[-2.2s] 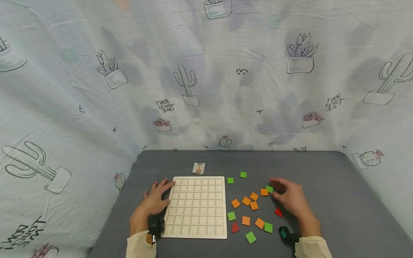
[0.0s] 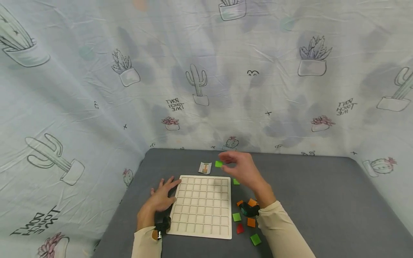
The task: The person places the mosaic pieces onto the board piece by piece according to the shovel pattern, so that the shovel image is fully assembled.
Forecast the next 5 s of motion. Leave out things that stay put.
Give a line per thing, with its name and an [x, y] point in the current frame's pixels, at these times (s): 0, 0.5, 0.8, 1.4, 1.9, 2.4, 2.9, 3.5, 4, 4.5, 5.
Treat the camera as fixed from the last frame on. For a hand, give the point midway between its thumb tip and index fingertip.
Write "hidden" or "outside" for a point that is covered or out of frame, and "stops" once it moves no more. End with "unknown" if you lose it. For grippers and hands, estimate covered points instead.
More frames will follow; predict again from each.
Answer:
green square tile: [219, 164] [204, 169] [201, 173] [199, 179] [197, 180] stops
right hand: [218, 164] [202, 169] [199, 173] [196, 178] [194, 179] [194, 179] [206, 179] [237, 181] [253, 182] [253, 178] [249, 176]

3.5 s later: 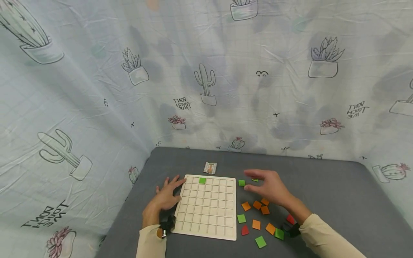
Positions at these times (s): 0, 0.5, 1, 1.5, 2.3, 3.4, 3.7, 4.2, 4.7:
green square tile: [255, 180] [255, 180] [255, 180] [255, 180] [254, 178] [248, 174] [240, 175] [224, 179] [214, 182]
right hand: [243, 182] [259, 183] [259, 180] [255, 177] [254, 179] [248, 174] [239, 175] [222, 181] [212, 181]

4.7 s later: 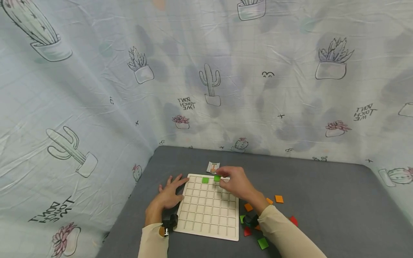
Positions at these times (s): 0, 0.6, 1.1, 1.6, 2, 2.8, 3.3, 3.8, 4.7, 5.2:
right hand: [216, 178] [211, 179] [211, 180] [210, 180] [210, 180] [223, 181] [241, 187] [248, 185] [243, 183] [243, 183]

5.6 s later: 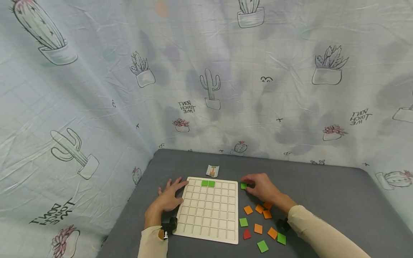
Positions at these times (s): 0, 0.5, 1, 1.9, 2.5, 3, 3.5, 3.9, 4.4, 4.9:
green square tile: [244, 186] [246, 180] [243, 178] [231, 176] [221, 178] [219, 181] [218, 184] stops
right hand: [242, 187] [245, 180] [243, 178] [230, 175] [221, 178] [218, 181] [217, 183] [217, 184] [235, 185] [264, 191]

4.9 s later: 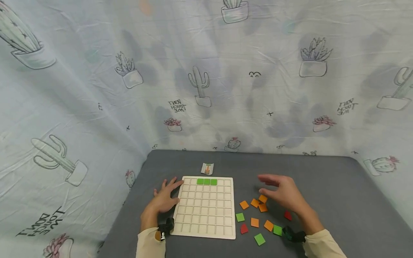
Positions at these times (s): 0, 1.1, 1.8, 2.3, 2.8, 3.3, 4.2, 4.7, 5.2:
orange square tile: [272, 195] [272, 195] [273, 195] [267, 189] [248, 184] [229, 179] [208, 185] [207, 187] [206, 188]
right hand: [258, 186] [272, 194] [272, 196] [268, 190] [247, 186] [227, 181] [206, 185] [204, 188] [203, 189]

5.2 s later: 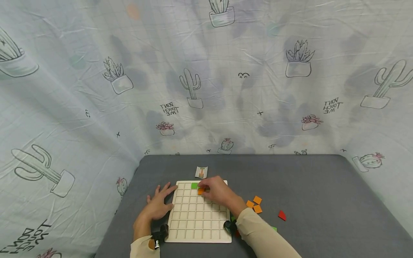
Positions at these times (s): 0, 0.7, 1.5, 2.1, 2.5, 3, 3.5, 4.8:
orange square tile: [257, 209] [257, 209] [257, 209] [257, 209] [257, 209] [258, 209] [257, 211] [254, 198]
right hand: [197, 192] [197, 192] [228, 192] [259, 202] [260, 207] [256, 211] [255, 211] [254, 200]

